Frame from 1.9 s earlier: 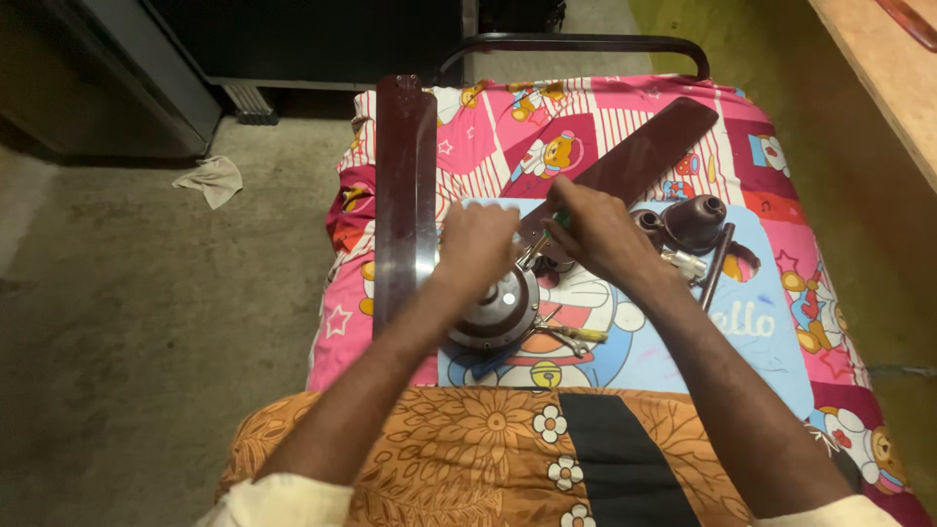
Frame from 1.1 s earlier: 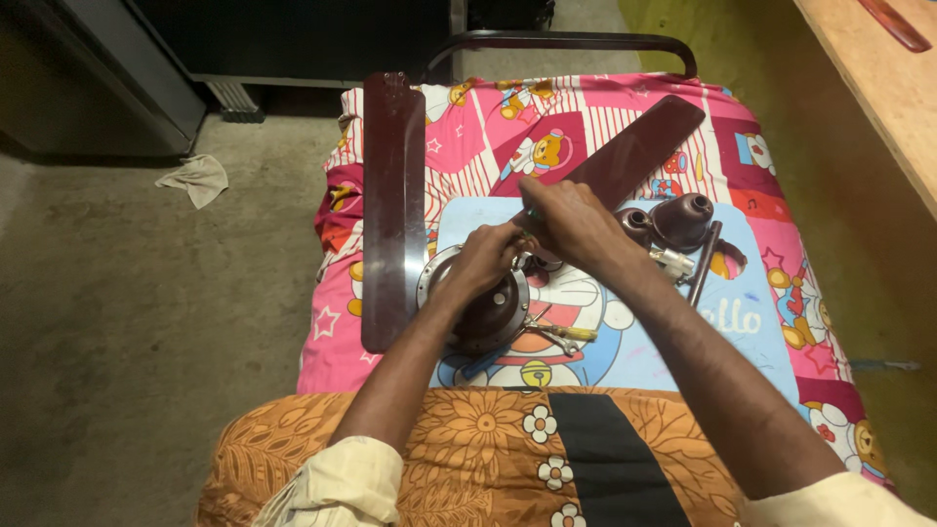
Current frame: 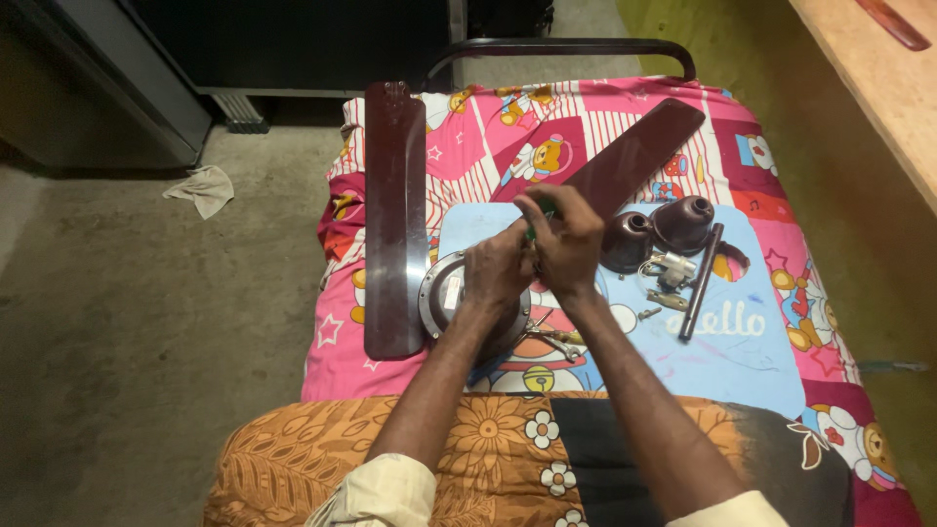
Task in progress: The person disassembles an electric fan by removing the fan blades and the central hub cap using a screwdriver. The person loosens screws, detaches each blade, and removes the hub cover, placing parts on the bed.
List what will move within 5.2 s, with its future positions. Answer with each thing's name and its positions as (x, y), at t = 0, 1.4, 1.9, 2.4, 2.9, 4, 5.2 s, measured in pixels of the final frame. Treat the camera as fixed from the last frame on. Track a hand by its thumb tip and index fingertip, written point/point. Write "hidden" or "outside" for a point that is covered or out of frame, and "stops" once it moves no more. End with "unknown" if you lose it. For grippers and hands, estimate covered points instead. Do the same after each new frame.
green-handled screwdriver with yellow shaft: (537, 222) (540, 209) (547, 219) (613, 248) (668, 275) stops
left hand: (532, 244)/(527, 236) (537, 236)/(527, 210) (532, 268)/(530, 249) (512, 266)/(515, 263) (516, 275)/(512, 264) (523, 279)/(515, 258) (520, 271)/(519, 260)
right hand: (519, 202)/(528, 192) (531, 219)/(528, 202) (541, 228)/(548, 186) (612, 247)/(646, 224) (697, 273)/(713, 266) (697, 273)/(717, 269) (693, 273)/(709, 269)

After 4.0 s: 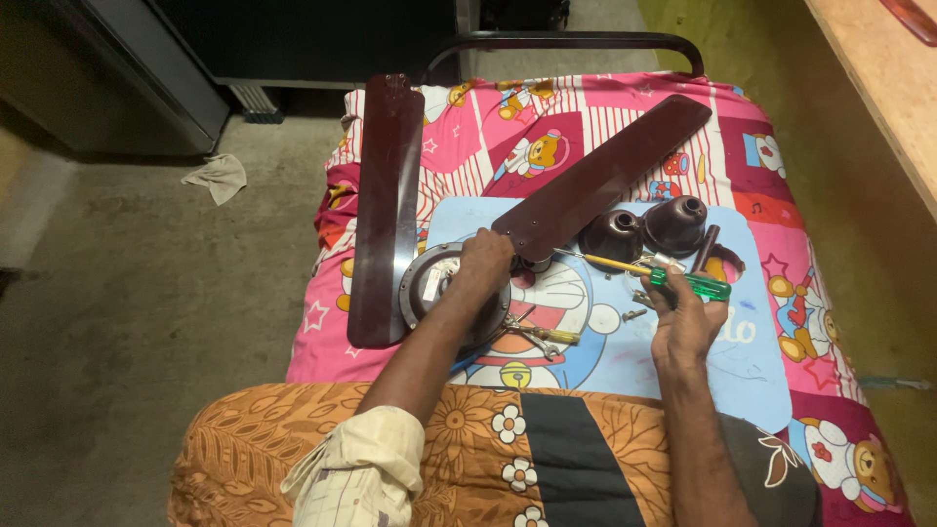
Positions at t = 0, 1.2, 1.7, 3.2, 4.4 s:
green-handled screwdriver with yellow shaft: (647, 272) (645, 273) (640, 274) (604, 319) (699, 279)
left hand: (507, 272)/(500, 251) (503, 265)/(502, 253) (494, 258)/(493, 255) (561, 282)/(573, 298) (441, 220)/(449, 209)
right hand: (673, 272)/(695, 269) (670, 271)/(687, 269) (666, 273)/(681, 269) (582, 312)/(574, 288) (680, 271)/(696, 265)

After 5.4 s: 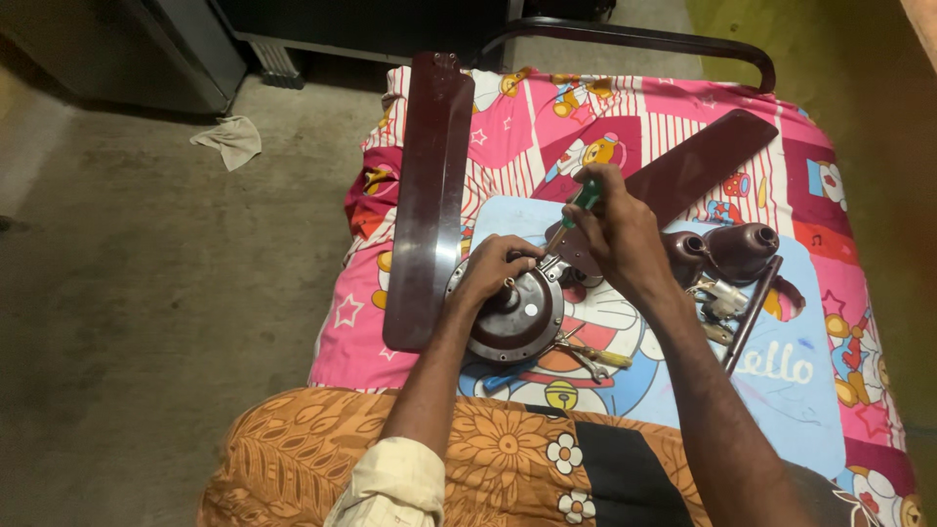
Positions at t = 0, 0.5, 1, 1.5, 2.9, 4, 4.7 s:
green-handled screwdriver with yellow shaft: (571, 218) (563, 212) (562, 210) (559, 210) (545, 226) (554, 217) (546, 230)
right hand: (570, 205)/(587, 174) (558, 198)/(575, 169) (554, 196)/(575, 169) (550, 195)/(572, 166) (549, 156)/(550, 207) (572, 207)/(546, 194) (533, 214)/(559, 191)

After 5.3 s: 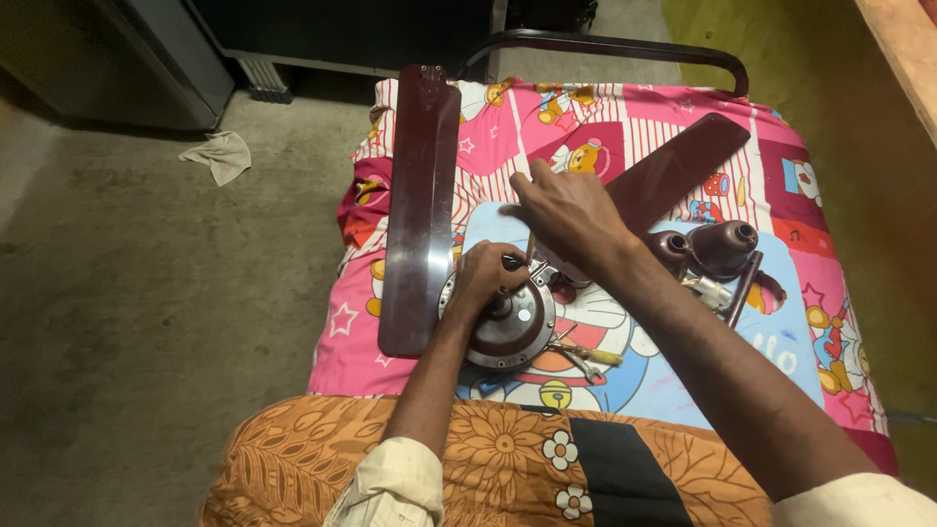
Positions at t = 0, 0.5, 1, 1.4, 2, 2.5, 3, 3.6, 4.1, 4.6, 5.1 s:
green-handled screwdriver with yellow shaft: (531, 234) (553, 221) (650, 300) (639, 277) (637, 277) (641, 277) (643, 275) (647, 277) stops
left hand: (525, 273)/(523, 258) (525, 271)/(523, 256) (528, 268)/(529, 254) (524, 266)/(527, 257) (522, 255)/(514, 258) (530, 254)/(514, 254) (526, 253)/(516, 256) (531, 259)/(517, 255) (538, 245)/(509, 255) (525, 254)/(516, 251) (526, 251)/(511, 255)
right hand: (507, 219)/(529, 194) (559, 221)/(554, 196) (703, 312)/(702, 310) (679, 312)/(665, 313) (671, 314)/(653, 306) (671, 313)/(656, 305) (675, 311)/(660, 303) (679, 313)/(661, 305) stops

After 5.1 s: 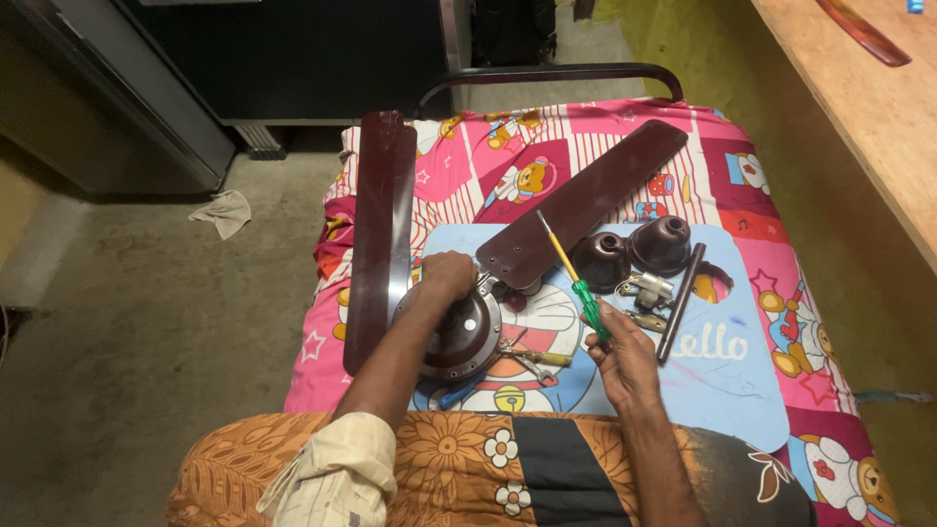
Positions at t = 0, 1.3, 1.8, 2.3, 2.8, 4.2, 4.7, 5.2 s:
green-handled screwdriver with yellow shaft: (577, 281) (581, 279) (617, 286) (608, 284) (569, 294) (712, 270) (678, 269) (564, 252)
small metal screw: hidden hidden (551, 306) (556, 328) (548, 343) (667, 306) hidden hidden
left hand: (473, 267)/(462, 273) (506, 274)/(492, 280) (548, 301)/(552, 311) (550, 326)/(554, 335) (539, 337)/(542, 348) (454, 306)/(455, 291) (436, 317)/(421, 269) (457, 364)/(421, 289)
right hand: (606, 308)/(593, 304) (603, 306)/(592, 296) (585, 328)/(593, 321) (562, 324)/(586, 332) (541, 346)/(548, 336) (669, 312)/(678, 312) (635, 297)/(649, 309) (538, 282)/(554, 292)

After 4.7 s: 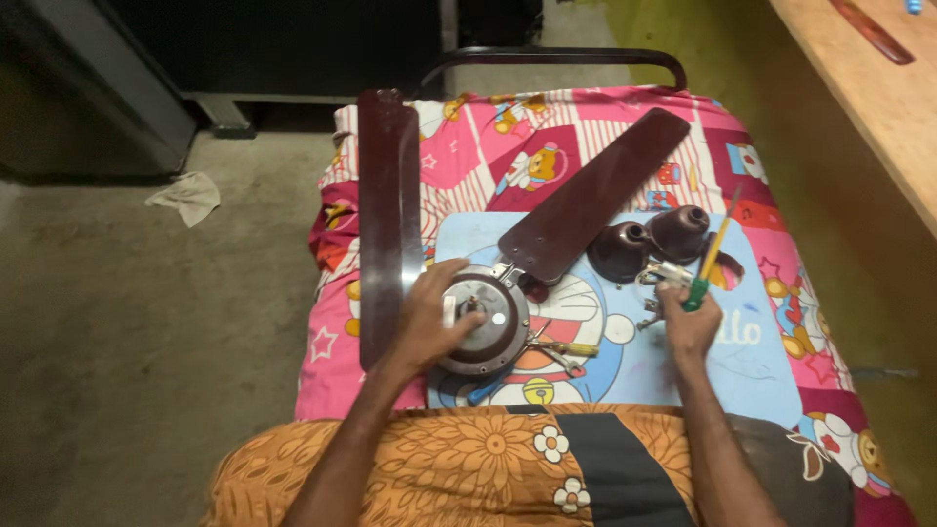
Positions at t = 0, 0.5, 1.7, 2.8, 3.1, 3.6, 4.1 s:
green-handled screwdriver with yellow shaft: (710, 261) (596, 244) (693, 207) (774, 200) (722, 196) (702, 203) (625, 236)
maroon fan blade: (596, 195) (611, 191) (625, 183) (543, 137) (394, 88) (406, 185) (404, 232)
round fan motor hub: (474, 319) (484, 317) (499, 282) stops
left hand: (481, 314)/(464, 264) (492, 360)/(452, 283) (496, 344)/(474, 271) (443, 137)/(442, 139) (367, 144)/(346, 137) (383, 178)/(368, 170) (408, 230)/(389, 203)
right hand: (665, 288)/(679, 300) (569, 274)/(585, 285) (640, 242)/(660, 248) (753, 209)/(736, 225) (687, 222)/(665, 238) (669, 236)/(676, 248) (618, 258)/(617, 269)

